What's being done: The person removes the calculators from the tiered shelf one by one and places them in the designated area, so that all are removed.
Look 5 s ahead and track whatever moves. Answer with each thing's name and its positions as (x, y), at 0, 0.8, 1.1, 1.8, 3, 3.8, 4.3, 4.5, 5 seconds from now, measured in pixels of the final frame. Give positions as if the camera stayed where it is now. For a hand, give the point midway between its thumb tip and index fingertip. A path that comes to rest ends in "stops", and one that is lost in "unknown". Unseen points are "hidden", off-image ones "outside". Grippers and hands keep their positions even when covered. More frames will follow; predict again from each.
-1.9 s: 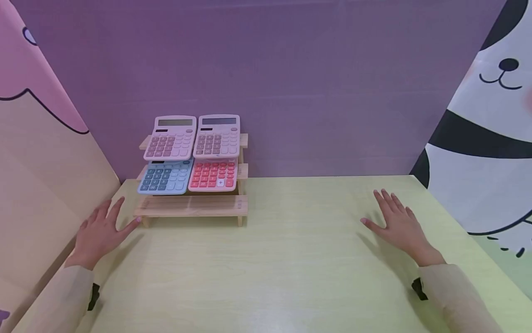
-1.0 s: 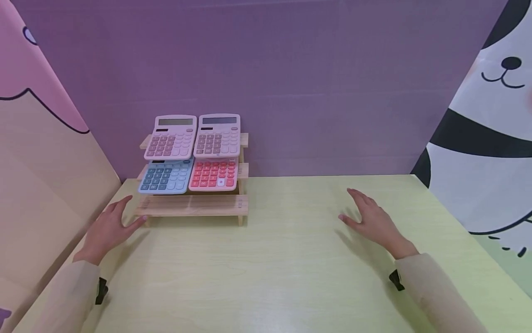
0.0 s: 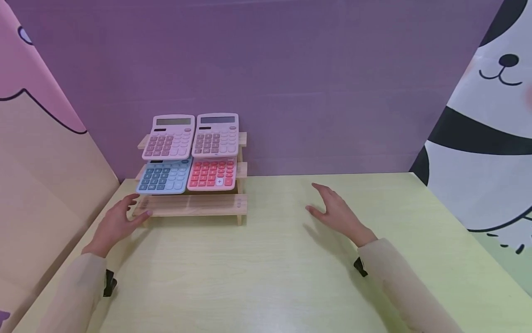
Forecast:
right hand: (318, 194) (296, 187) (288, 184) (269, 174) (256, 169) stops

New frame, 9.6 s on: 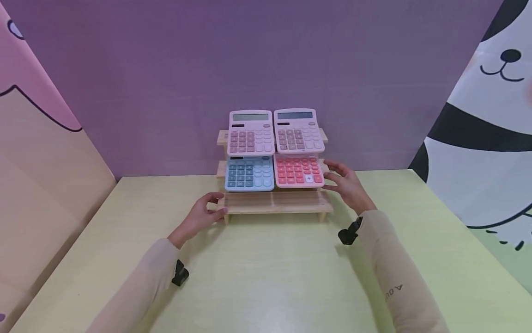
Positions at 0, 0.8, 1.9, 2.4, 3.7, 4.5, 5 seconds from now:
right hand: (332, 167) (332, 167) (333, 166) (339, 162) (329, 146) stops

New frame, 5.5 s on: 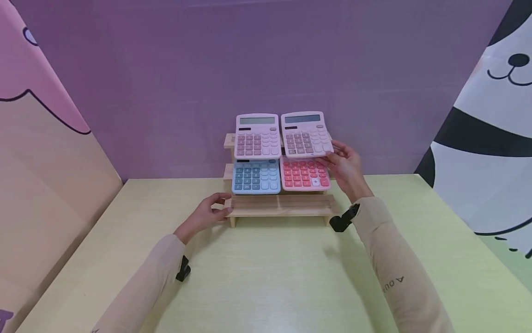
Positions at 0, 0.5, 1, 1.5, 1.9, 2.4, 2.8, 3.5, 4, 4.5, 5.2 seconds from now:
pale pink calculator with beige keys: (306, 133) (312, 132) (327, 133) (341, 135) (353, 136) (362, 140) (364, 148) (360, 169) (358, 176) (355, 180) (355, 183)
right hand: (336, 147) (341, 147) (354, 147) (368, 149) (380, 150) (391, 153) (392, 160) (388, 179) (384, 186) (381, 189) (380, 191)

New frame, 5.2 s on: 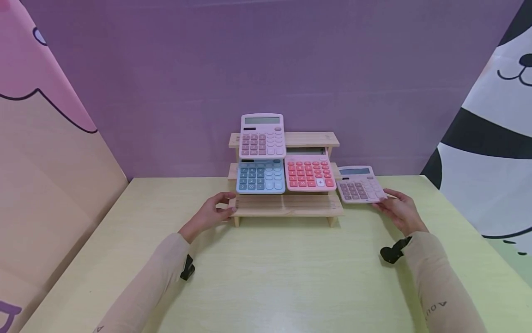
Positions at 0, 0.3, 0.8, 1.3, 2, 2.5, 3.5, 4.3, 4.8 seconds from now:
right hand: (385, 193) (386, 193) (385, 195) (384, 197) (383, 198) (382, 198) (386, 197) (387, 182) (370, 172)

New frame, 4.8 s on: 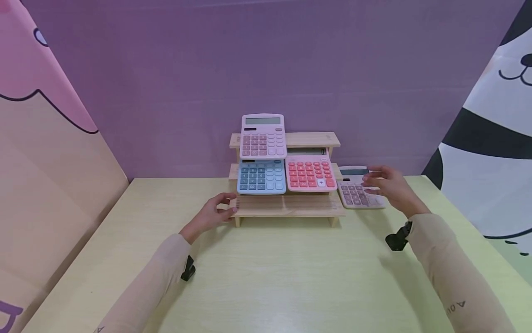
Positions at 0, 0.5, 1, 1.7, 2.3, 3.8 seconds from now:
right hand: (371, 172) (352, 166) (335, 161) (310, 156) (298, 152) (293, 151)

